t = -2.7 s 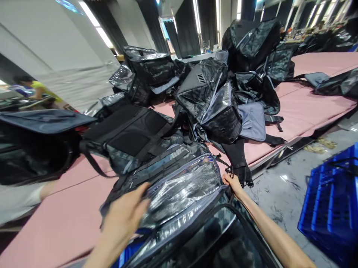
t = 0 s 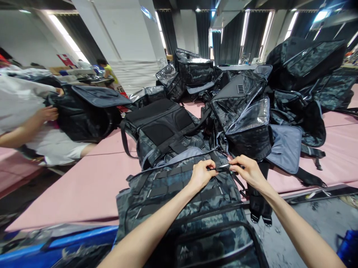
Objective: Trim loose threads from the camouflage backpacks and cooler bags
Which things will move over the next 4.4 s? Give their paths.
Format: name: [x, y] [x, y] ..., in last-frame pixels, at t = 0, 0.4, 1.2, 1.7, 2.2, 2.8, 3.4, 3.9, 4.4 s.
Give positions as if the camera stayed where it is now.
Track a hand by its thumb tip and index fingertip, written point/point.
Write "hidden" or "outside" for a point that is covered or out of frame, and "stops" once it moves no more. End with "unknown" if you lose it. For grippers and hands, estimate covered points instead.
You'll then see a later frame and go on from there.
small black thread snips: [225, 167] [224, 168] [228, 160] [229, 164] [226, 165] [223, 165] [223, 168] [219, 169] [242, 174]
left hand: [216, 172]/[215, 172] [216, 173]/[214, 172] [218, 165]/[213, 169] [212, 155]/[209, 164] [217, 166]/[213, 164] [217, 165]/[212, 164] [215, 166]/[212, 165] [214, 165]/[210, 166] [214, 163]/[209, 166]
right hand: [229, 166]/[228, 166] [227, 168]/[227, 167] [231, 163]/[230, 161] [229, 167]/[227, 165] [228, 167]/[228, 164] [225, 167]/[225, 165] [227, 169]/[227, 168] [220, 167]/[213, 168] [231, 176]/[236, 184]

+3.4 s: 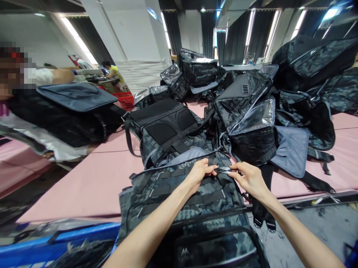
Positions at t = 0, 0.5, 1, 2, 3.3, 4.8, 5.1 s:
camouflage backpack: [190, 216] [190, 217] [188, 217] [191, 216] [165, 215] stops
small black thread snips: [226, 170] [222, 171] [246, 178] [217, 167] [137, 185] [138, 185] [136, 182]
left hand: [218, 167]/[215, 167] [217, 167]/[212, 168] [217, 164]/[212, 168] [132, 198]/[136, 185] [126, 196]/[131, 193] stops
right hand: [231, 171]/[230, 170] [223, 169]/[216, 170] [234, 179]/[240, 187] [207, 174]/[209, 174] [137, 185]/[140, 182] [138, 186]/[141, 184] [135, 187]/[138, 183]

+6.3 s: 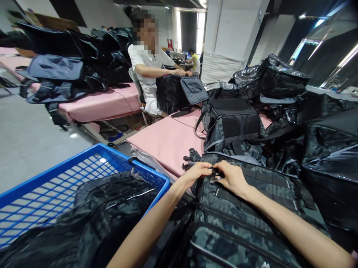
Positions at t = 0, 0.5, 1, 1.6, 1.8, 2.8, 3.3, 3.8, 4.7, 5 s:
small black thread snips: [217, 174] [239, 153] [237, 153] [226, 171] [224, 171] [228, 165] [223, 170] [223, 170] [235, 159] [220, 177]
left hand: [214, 174]/[214, 173] [215, 173]/[217, 171] [223, 161]/[224, 160] [214, 173]/[215, 173] [215, 173]/[215, 173] [215, 173]/[215, 172] [216, 173]/[215, 172] [216, 172]/[216, 171] [193, 168]/[194, 170] [169, 232]/[168, 238]
right hand: [218, 175]/[215, 170] [228, 157]/[231, 162] [228, 156]/[230, 161] [229, 173]/[228, 170] [229, 174]/[228, 171] [227, 170]/[226, 168] [227, 172]/[227, 170] [227, 170]/[226, 168] [236, 161]/[237, 159] [224, 176]/[219, 174]

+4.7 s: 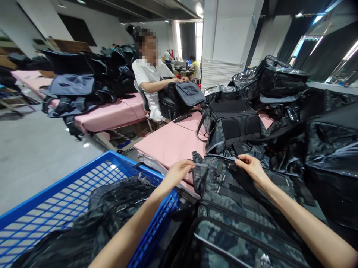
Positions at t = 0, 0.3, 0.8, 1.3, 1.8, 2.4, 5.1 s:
camouflage backpack: [249, 217] [245, 220] [245, 225] [240, 210] [242, 221] [241, 223] [230, 184]
small black thread snips: [233, 159] [220, 177] [221, 171] [211, 158] [209, 159] [208, 160] hidden
left hand: [193, 170]/[194, 171] [172, 230]/[172, 236] [180, 208]/[182, 212] [203, 166]/[204, 169] [202, 167]/[204, 169] [202, 167]/[203, 169] [215, 132]/[209, 128]
right hand: [234, 160]/[235, 159] [223, 176]/[218, 174] [218, 168]/[218, 169] [212, 161]/[212, 159] stops

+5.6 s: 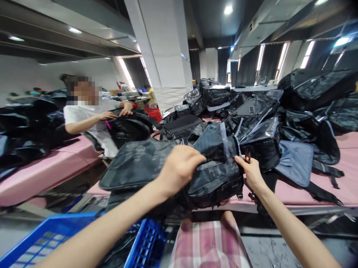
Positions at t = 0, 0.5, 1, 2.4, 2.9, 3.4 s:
camouflage backpack: [176, 175] [176, 175] [169, 185] [175, 191] [177, 185] [208, 154]
small black thread snips: [248, 157] [247, 158] [227, 164] hidden [245, 149] [178, 101]
left hand: [196, 158]/[202, 157] [222, 152]/[217, 149] [205, 155]/[207, 148] [218, 182]/[218, 178] [219, 170]/[216, 169] [160, 121]/[163, 122]
right hand: [235, 158]/[239, 163] [237, 156]/[243, 164] [221, 166]/[221, 165] unknown

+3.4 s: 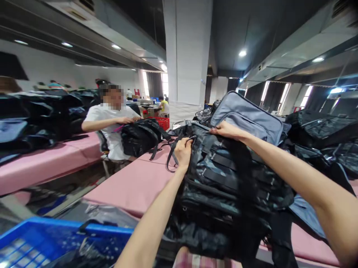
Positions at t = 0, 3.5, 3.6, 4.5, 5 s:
camouflage backpack: [235, 182] [197, 215] [215, 217] [216, 216] [218, 212]
small black thread snips: [215, 128] [267, 163] [268, 161] [223, 155] [224, 156]
right hand: [210, 132]/[219, 136] [262, 169]/[264, 172] [261, 167]/[263, 170] [220, 162]/[222, 164] [220, 162]/[221, 162]

